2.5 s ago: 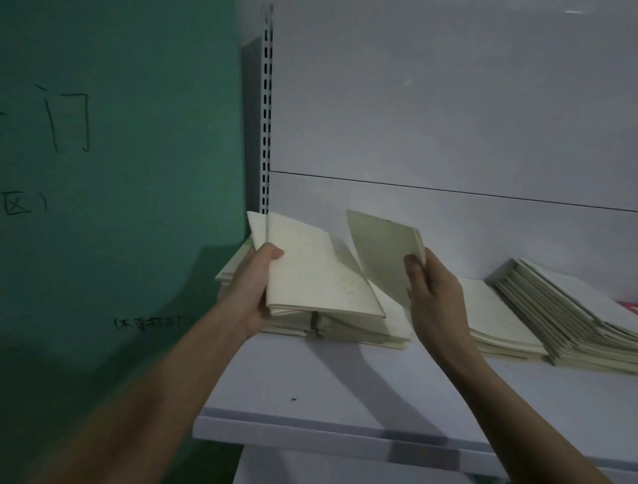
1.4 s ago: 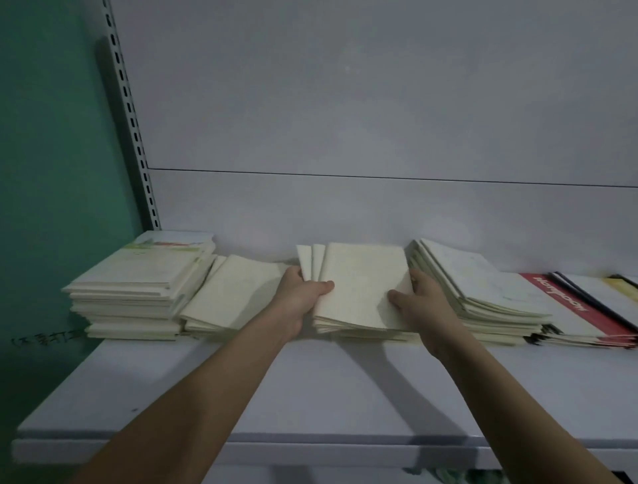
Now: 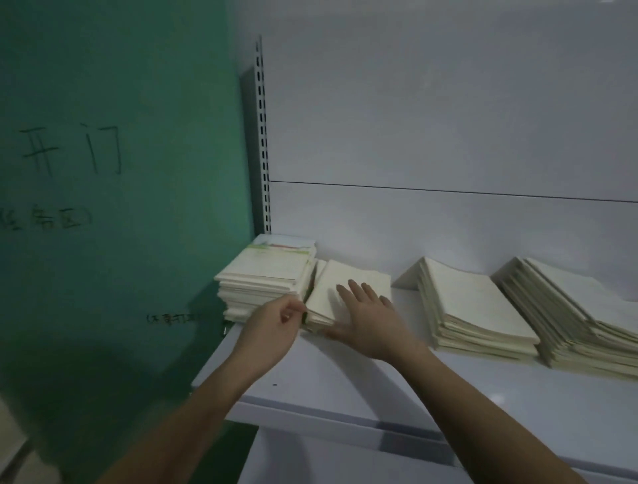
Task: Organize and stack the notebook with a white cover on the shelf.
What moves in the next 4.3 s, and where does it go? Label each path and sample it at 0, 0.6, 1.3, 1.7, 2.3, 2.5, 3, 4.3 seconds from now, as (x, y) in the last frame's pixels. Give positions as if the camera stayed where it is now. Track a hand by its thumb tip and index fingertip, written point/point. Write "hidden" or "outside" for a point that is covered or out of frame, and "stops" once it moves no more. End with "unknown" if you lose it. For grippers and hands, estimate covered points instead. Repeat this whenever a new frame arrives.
bunch of white notebooks: (348, 291) (355, 305) (295, 277) (281, 285) (297, 281) (291, 280) (262, 278) (324, 306)
left hand: (298, 311)/(310, 311) (310, 300)/(324, 311) (286, 285)/(280, 258) (268, 292)/(267, 265) (295, 256)/(300, 258) (289, 272)/(286, 256) (236, 277)/(242, 268) (310, 304)/(306, 285)
right hand: (321, 327)/(339, 283) (366, 348)/(344, 307) (324, 343)/(347, 290) (348, 327)/(339, 301) (325, 313)/(307, 273) (282, 328)/(284, 281) (319, 335)/(336, 303) (353, 312)/(352, 296)

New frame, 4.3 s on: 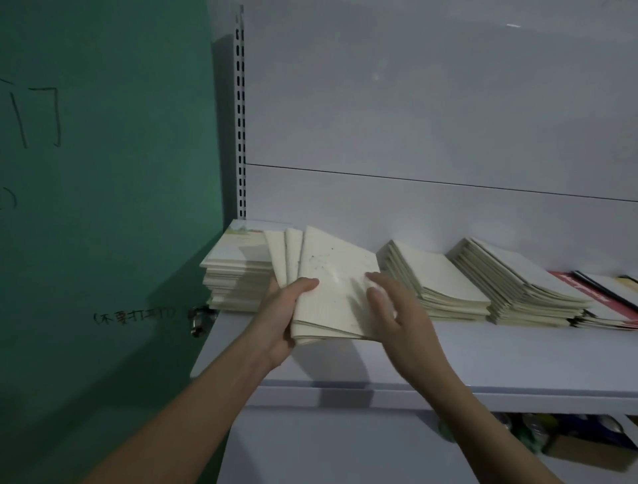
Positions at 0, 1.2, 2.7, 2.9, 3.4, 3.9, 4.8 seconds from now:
bunch of white notebooks: (334, 284) (443, 265) stops
bunch of white notebooks: hidden (348, 276) (337, 286) (341, 287) (285, 253) (271, 259) (279, 262)
left hand: (320, 283)/(309, 267) (424, 258)/(423, 254) (331, 296)/(340, 299) (327, 294)/(327, 266) (269, 257)/(272, 232) (250, 264)/(254, 240) (273, 268)/(269, 243)
right hand: (371, 286)/(362, 273) (458, 271)/(459, 261) (334, 329)/(326, 300) (367, 291)/(353, 295) (317, 307)/(329, 271) (345, 295)/(335, 280) (281, 295)/(268, 269)

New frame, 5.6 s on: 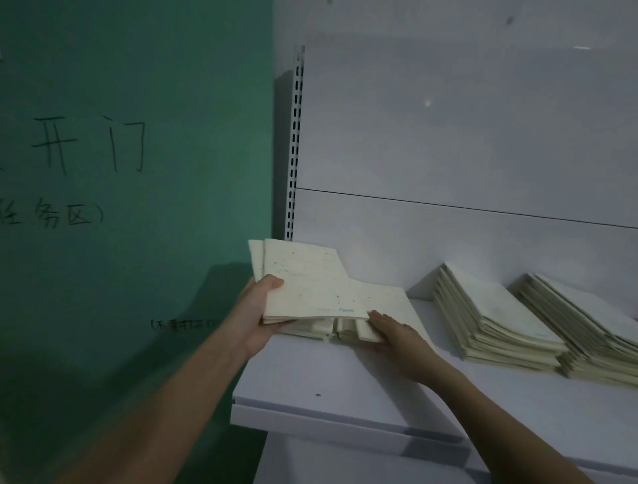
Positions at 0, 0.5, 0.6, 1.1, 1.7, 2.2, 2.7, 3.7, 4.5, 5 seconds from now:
bunch of white notebooks: (309, 281) (341, 295) (364, 293) (448, 286) (499, 297) stops
bunch of white notebooks: hidden hidden hidden hidden (391, 308) (391, 308) (391, 308) (377, 342) (324, 304) (346, 311)
left hand: (285, 283)/(286, 269) (333, 290)/(335, 270) (336, 273)/(344, 268) (425, 284)/(413, 275) (482, 292)/(460, 280) (474, 274)/(463, 268) (346, 331)/(359, 328) (364, 343)/(368, 328) (309, 300)/(308, 273) (326, 293)/(328, 281)
right hand: (371, 338)/(367, 313) (360, 322)/(346, 283) (343, 336)/(346, 288) (486, 293)/(492, 284) (524, 310)/(519, 307) (531, 269)/(526, 251) (380, 334)/(383, 304) (388, 368)/(371, 354) (370, 330)/(378, 332) (422, 289)/(407, 296)

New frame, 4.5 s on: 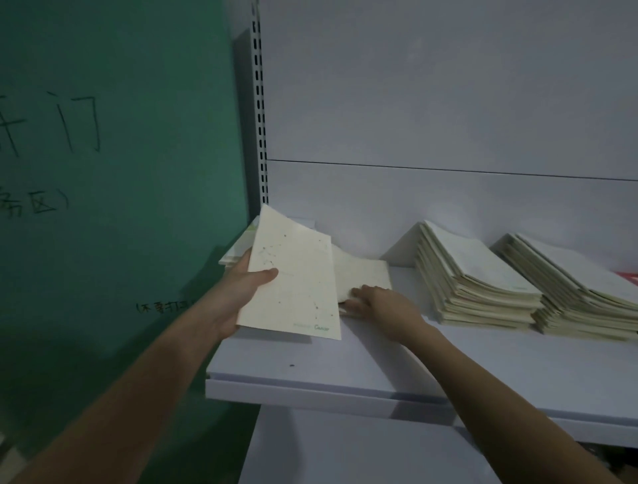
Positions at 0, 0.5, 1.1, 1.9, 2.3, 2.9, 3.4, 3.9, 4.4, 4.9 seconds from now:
bunch of white notebooks: (293, 276) (313, 281) (314, 273) (292, 279) (322, 281) (405, 263) (477, 244) (468, 253) (482, 255) (482, 255)
left hand: (277, 273)/(276, 246) (294, 265)/(296, 252) (284, 268)/(285, 249) (273, 274)/(268, 253) (294, 256)/(303, 255) (379, 261)/(366, 246) (471, 238)/(449, 224) (461, 245)/(444, 230) (373, 268)/(376, 256) (301, 316)/(313, 310)
right hand: (346, 299)/(356, 300) (391, 254)/(377, 263) (368, 281)/(367, 271) (381, 250)/(362, 266) (302, 323)/(300, 284) (441, 276)/(434, 266) (500, 253)/(504, 247) (485, 259)/(488, 263) (453, 237)/(438, 229) (336, 310)/(354, 301)

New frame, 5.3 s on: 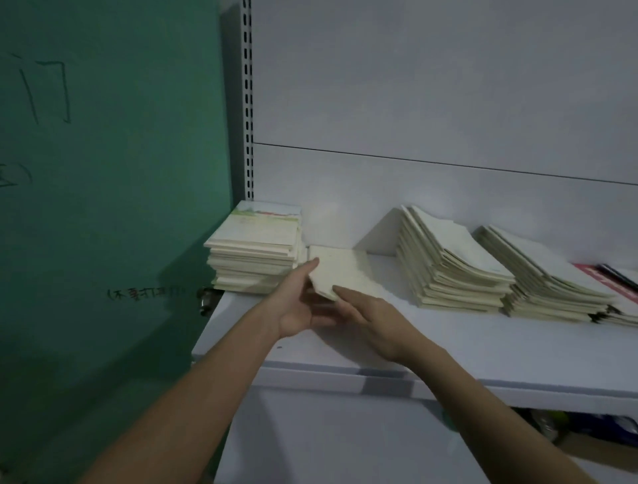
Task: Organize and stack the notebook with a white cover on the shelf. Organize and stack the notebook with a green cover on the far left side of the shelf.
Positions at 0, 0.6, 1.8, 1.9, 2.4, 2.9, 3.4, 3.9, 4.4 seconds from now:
bunch of white notebooks: (342, 273) (322, 254) (347, 281) (352, 277) (396, 190) (457, 236) (463, 239) stops
left hand: (325, 265)/(343, 282) (295, 252)/(301, 225) (339, 266)/(339, 270) (344, 274)/(342, 266) (369, 196)/(379, 192) (446, 231)/(443, 227) (431, 210)/(409, 199) (244, 212)/(238, 203) (203, 220)/(217, 222)
right hand: (337, 299)/(327, 293) (334, 303)/(337, 290) (357, 297)/(349, 292) (356, 295)/(351, 289) (434, 198)/(427, 190) (477, 248)/(479, 250) (491, 208)/(484, 192) (298, 223)/(297, 214) (234, 259)/(246, 230)

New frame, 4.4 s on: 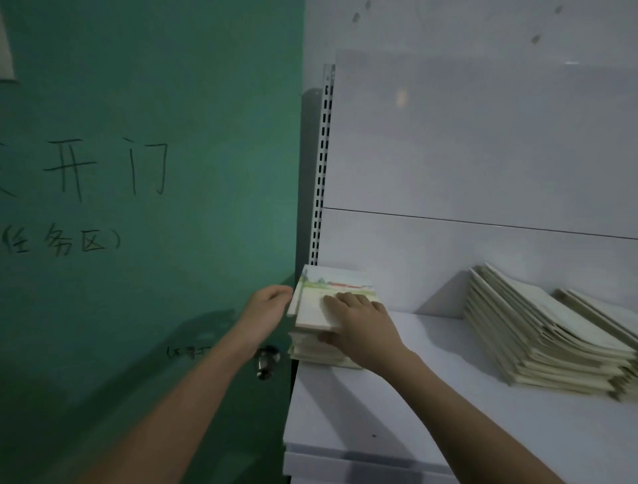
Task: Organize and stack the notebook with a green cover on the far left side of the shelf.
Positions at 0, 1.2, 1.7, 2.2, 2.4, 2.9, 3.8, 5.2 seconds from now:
bunch of green landscape-cover notebooks: (334, 297) (246, 297) (271, 303) (247, 311) (247, 310) (279, 309) (451, 339) (440, 339)
left hand: (288, 290)/(298, 291) (234, 305)/(232, 283) (255, 270)/(271, 292) (227, 311)/(233, 309) (225, 308)/(233, 306) (257, 272)/(271, 289) (429, 346)/(429, 336) (413, 327)/(409, 304)
right hand: (319, 331)/(327, 299) (330, 325)/(327, 295) (284, 323)/(262, 296) (300, 309)/(315, 290) (298, 327)/(315, 302) (308, 286)/(300, 263) (492, 346)/(475, 337) (449, 326)/(448, 312)

